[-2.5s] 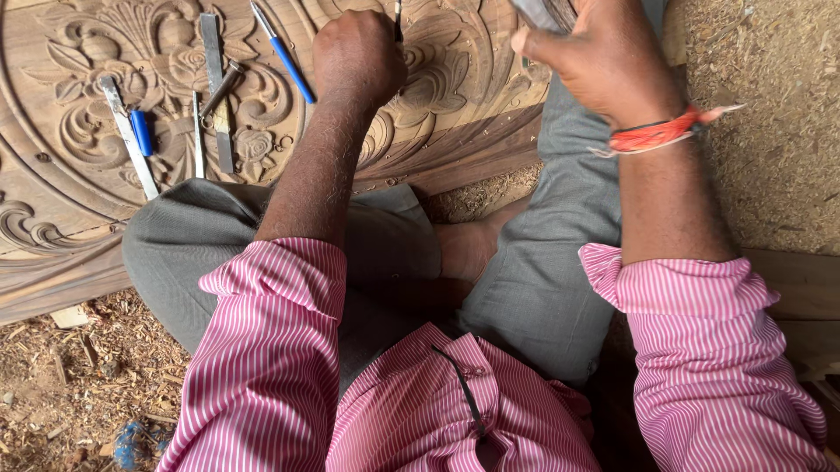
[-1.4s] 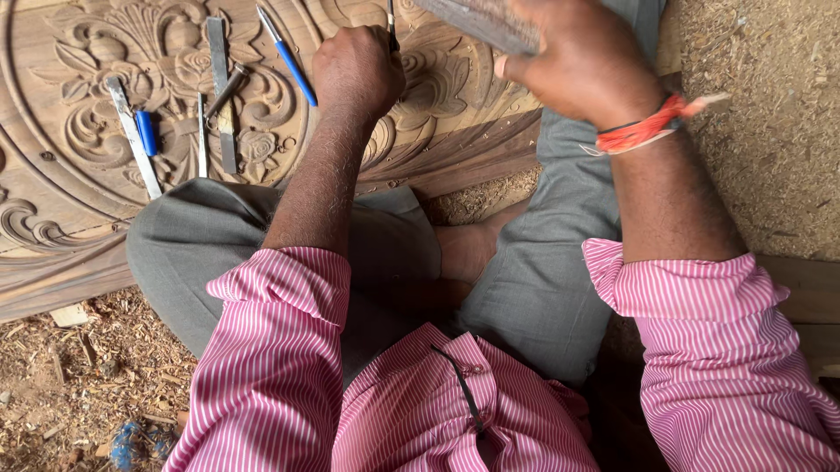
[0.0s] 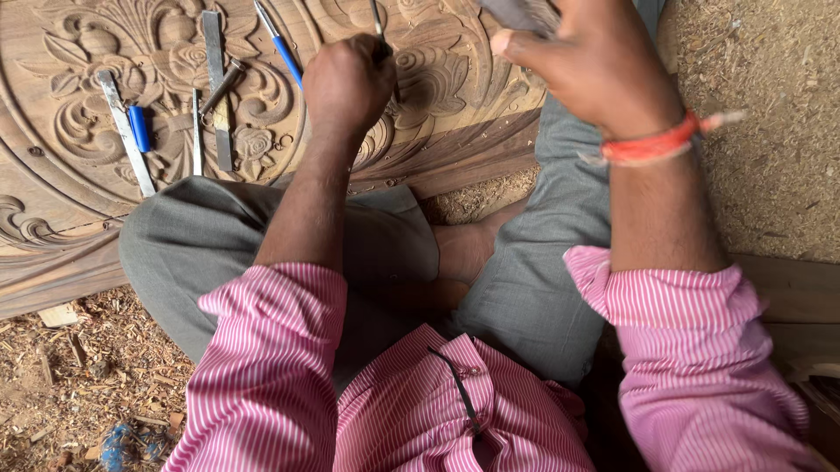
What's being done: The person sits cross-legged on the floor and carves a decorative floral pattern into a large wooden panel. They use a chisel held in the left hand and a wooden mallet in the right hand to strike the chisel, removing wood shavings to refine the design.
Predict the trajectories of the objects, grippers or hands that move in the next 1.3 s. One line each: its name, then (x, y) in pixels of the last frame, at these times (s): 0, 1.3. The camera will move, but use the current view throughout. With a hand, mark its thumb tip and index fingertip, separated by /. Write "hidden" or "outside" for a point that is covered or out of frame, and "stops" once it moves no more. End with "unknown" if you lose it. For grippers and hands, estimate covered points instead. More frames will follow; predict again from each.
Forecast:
thin metal carving chisel: (383, 46) (402, 38)
left hand: (388, 50)/(381, 51) (405, 52)/(392, 38)

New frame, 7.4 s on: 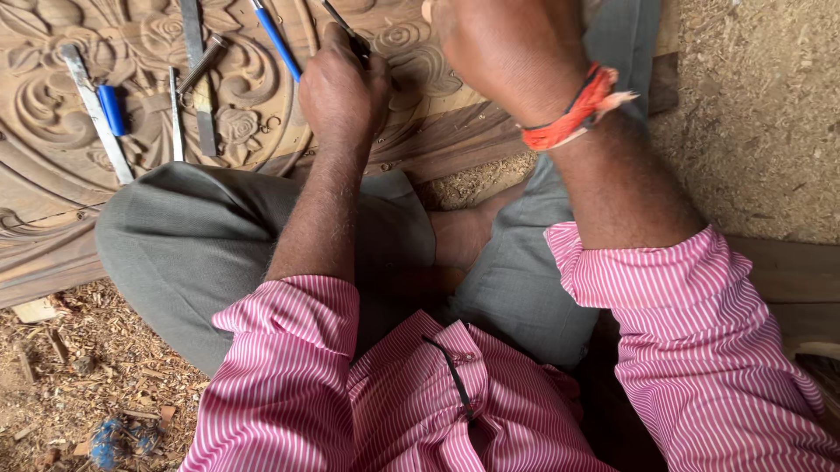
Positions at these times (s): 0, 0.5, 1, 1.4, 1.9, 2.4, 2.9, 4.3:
thin metal carving chisel: (350, 37) (353, 48) (352, 49) (352, 65) (363, 99) (338, 94) (357, 84) hidden
long wooden mallet stick: hidden hidden (389, 9) (398, 14) (497, 56) (530, 88) (523, 80) (362, 47)
left hand: (372, 58)/(353, 51) (372, 62)/(354, 57) (374, 65)/(353, 61) (372, 71)/(353, 71) (394, 94)/(388, 91) (351, 86)/(354, 86) (372, 68)/(368, 70) (389, 57)/(380, 85)

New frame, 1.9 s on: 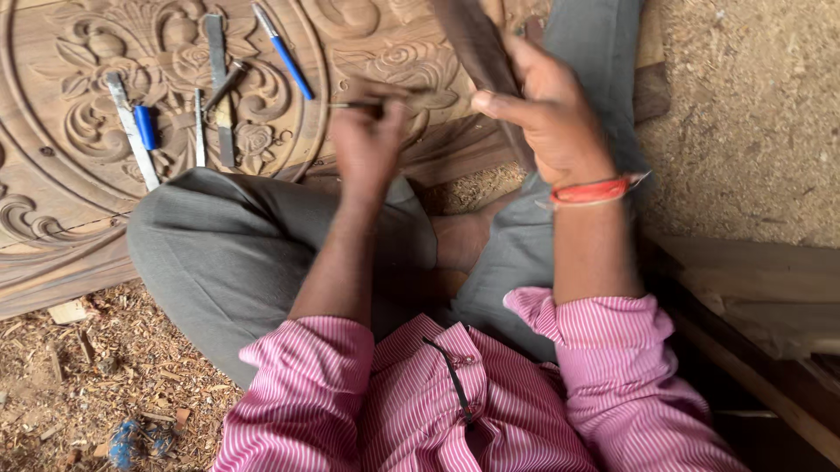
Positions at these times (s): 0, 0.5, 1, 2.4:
thin metal carving chisel: (361, 105) (339, 101) (356, 91) hidden
long wooden mallet stick: (483, 59) (523, 91) (515, 82) (350, 54)
left hand: (391, 100)/(385, 97) (350, 94)/(354, 94) (370, 75)/(367, 77) (385, 64)/(378, 92)
right hand: (476, 96)/(469, 43) (509, 138)/(500, 134) (492, 115)/(503, 112) (381, 32)/(343, 16)

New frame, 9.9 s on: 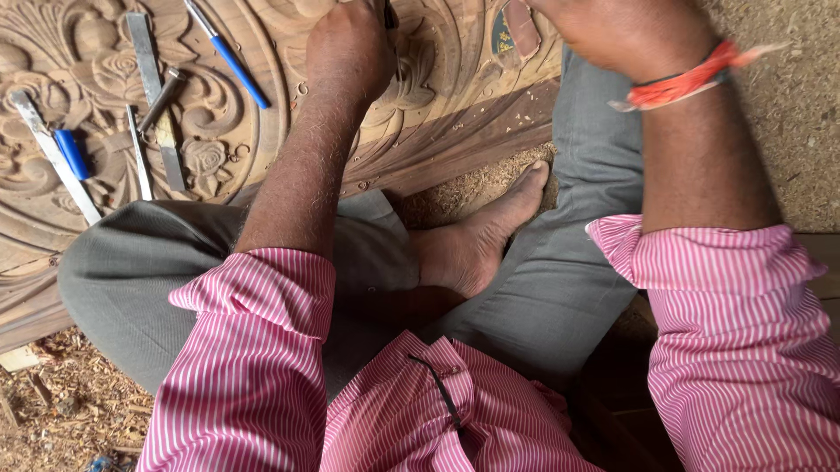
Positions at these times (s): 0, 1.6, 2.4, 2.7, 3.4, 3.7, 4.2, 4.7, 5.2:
thin metal carving chisel: (391, 18) (402, 22) (411, 28) (414, 28) (418, 35) (418, 38) (425, 44) (424, 54) hidden
long wooden mallet stick: hidden (554, 5) (540, 14) (563, 7) (559, 18) (529, 25) (529, 38) (502, 40) (488, 32)
left hand: (391, 32)/(374, 15) (399, 40)/(384, 20) (401, 46)/(394, 26) (406, 49)/(398, 29) (411, 58)/(402, 38) (412, 59)/(405, 40) (414, 54)/(408, 54) (413, 64)/(407, 65) (220, 80)/(214, 61)

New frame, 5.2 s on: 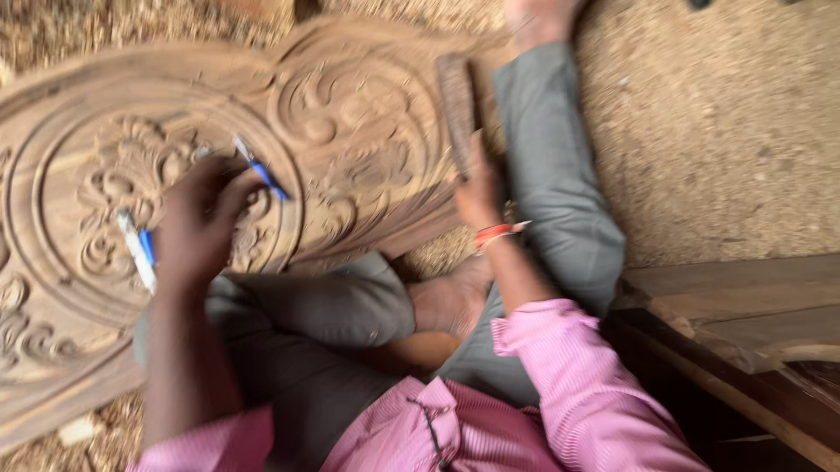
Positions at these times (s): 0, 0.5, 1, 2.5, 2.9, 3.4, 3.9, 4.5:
thin metal carving chisel: hidden hidden hidden hidden (347, 175) (377, 150) stops
long wooden mallet stick: (458, 125) (427, 126) (427, 126) (427, 126) (468, 171) (492, 143) (467, 151) (436, 144)
left hand: (247, 182)/(245, 171) (134, 280)/(114, 267) (132, 383)/(125, 365) (97, 291)/(129, 271) (356, 179)/(350, 172) (384, 169)/(373, 159) stops
right hand: (451, 177)/(480, 131) (566, 133)/(564, 111) (558, 98)/(564, 97) (585, 148)/(583, 149) (451, 189)/(482, 150) (482, 170)/(486, 156) (456, 174)/(459, 154) (438, 184)/(455, 129)

